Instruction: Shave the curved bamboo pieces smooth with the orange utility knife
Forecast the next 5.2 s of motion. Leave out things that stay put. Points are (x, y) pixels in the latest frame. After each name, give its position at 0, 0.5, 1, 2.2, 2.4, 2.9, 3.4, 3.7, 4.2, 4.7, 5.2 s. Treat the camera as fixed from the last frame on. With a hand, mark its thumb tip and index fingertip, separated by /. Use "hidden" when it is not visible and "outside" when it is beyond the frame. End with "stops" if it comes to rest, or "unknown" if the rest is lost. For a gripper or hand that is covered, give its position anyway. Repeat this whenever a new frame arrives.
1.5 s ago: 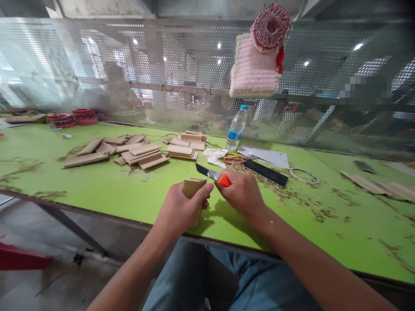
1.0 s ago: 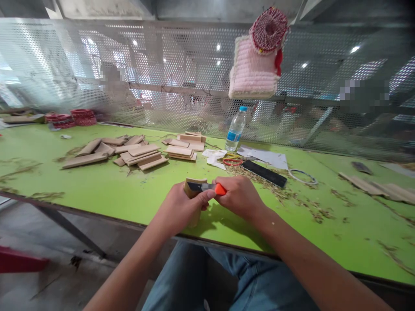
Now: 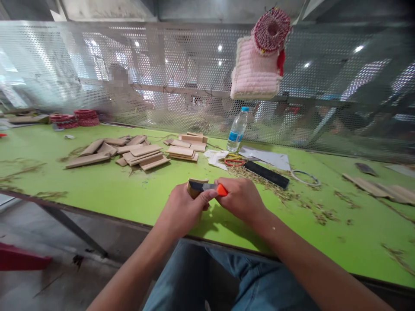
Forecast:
orange utility knife: (219, 189) (219, 189) (224, 183) (228, 179) (233, 176) (227, 180) (217, 194) stops
curved bamboo piece: (196, 195) (197, 195) (200, 195) (200, 193) (195, 202) (192, 207) stops
left hand: (216, 190)/(209, 202) (216, 187)/(210, 200) (217, 187)/(211, 203) (218, 188)/(211, 196) (215, 193)/(211, 189) (206, 195)/(206, 193) (212, 199)/(207, 196) (211, 193)/(206, 201) (214, 198)/(207, 201) (211, 192)/(206, 202) (213, 197)/(206, 201)
right hand: (216, 188)/(219, 193) (215, 187)/(221, 194) (222, 182)/(227, 190) (225, 179)/(231, 188) (226, 176)/(237, 186) (219, 182)/(233, 191) (215, 194)/(216, 197) (215, 191)/(218, 195) (216, 196)/(216, 197) (216, 190)/(218, 196) (215, 195)/(218, 200)

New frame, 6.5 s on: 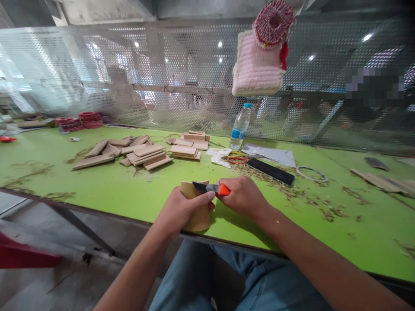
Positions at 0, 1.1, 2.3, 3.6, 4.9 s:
orange utility knife: (221, 190) (220, 188) (224, 182) (222, 190) (223, 184)
right hand: (218, 191)/(221, 194) (221, 185)/(224, 192) (219, 184)/(228, 192) (220, 190)/(221, 193) (222, 183)/(225, 189)

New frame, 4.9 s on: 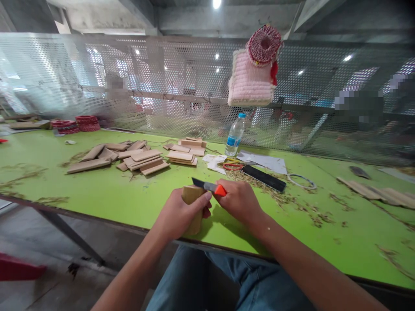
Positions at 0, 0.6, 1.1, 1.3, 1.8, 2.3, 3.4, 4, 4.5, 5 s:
left hand: (215, 194)/(209, 206) (218, 197)/(209, 202) (215, 190)/(209, 200) (217, 193)/(206, 192) (215, 194)/(208, 201) (212, 189)/(209, 206) (212, 189)/(207, 198) (217, 199)/(207, 186) (214, 190)/(208, 201) (217, 197)/(210, 195)

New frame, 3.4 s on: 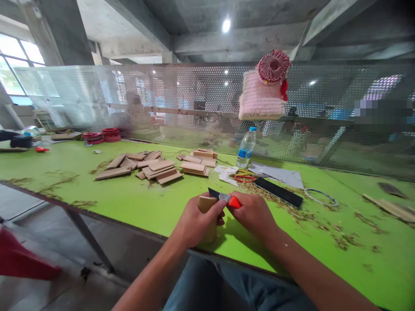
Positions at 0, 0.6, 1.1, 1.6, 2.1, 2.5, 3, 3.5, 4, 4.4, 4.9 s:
left hand: (227, 201)/(221, 209) (231, 210)/(220, 198) (228, 202)/(222, 212) (231, 208)/(224, 207) (229, 202)/(222, 206) (232, 208)/(223, 213) (227, 200)/(220, 210) (231, 208)/(221, 201) (228, 201)/(220, 204) (231, 208)/(222, 208) (228, 202)/(222, 204)
right hand: (229, 200)/(235, 209) (229, 207)/(231, 212) (229, 199)/(235, 209) (228, 206)/(229, 210) (231, 199)/(235, 208) (227, 206)/(229, 208) (232, 196)/(236, 205) (227, 206)/(229, 208) (227, 199)/(231, 207) (226, 204)/(227, 205) (232, 196)/(236, 205)

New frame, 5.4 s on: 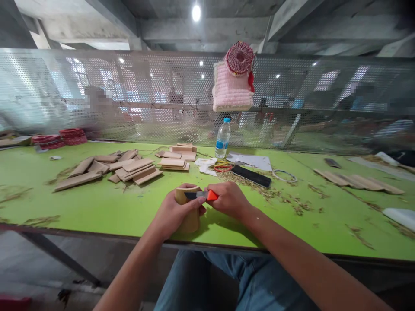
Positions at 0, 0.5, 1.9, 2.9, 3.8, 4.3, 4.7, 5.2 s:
orange utility knife: (210, 195) (208, 193) (202, 191) stops
curved bamboo piece: (187, 210) (187, 208) (184, 203) stops
pair of pale bamboo pieces: hidden hidden (260, 193) (251, 195) (255, 195) (258, 199) (247, 195) (227, 207)
left hand: (207, 198)/(200, 191) (203, 193)/(200, 200) (194, 184)/(194, 193) (196, 184)/(194, 193) (197, 185)/(194, 192) (198, 185)/(194, 193) (197, 185)/(194, 192) (201, 187)/(196, 193)
right hand: (205, 195)/(208, 197) (206, 191)/(209, 196) (264, 188)/(272, 191) (254, 176)/(248, 174) (262, 173)/(256, 177) (258, 182)/(251, 174) (243, 162)/(231, 168) (209, 204)/(212, 169)

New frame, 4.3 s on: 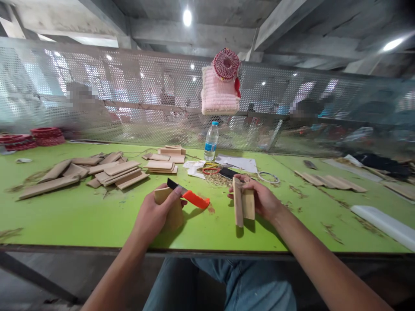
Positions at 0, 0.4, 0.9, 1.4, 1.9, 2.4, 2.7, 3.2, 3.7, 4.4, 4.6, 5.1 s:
pair of pale bamboo pieces: (243, 201) (232, 198) (213, 211) (226, 196) (223, 196) (220, 196) (217, 194) (215, 205) (222, 198) (242, 181) (238, 182) (233, 191)
right hand: (243, 185)/(237, 177) (229, 165)/(218, 172) (195, 208)/(199, 173) (225, 180)/(216, 171) (226, 188)/(215, 171) (217, 194)/(211, 176) (212, 192)/(211, 171) (207, 203)/(201, 187) (220, 176)/(211, 174) (251, 158)/(241, 155) (248, 159)/(239, 157) (237, 162)/(228, 165)

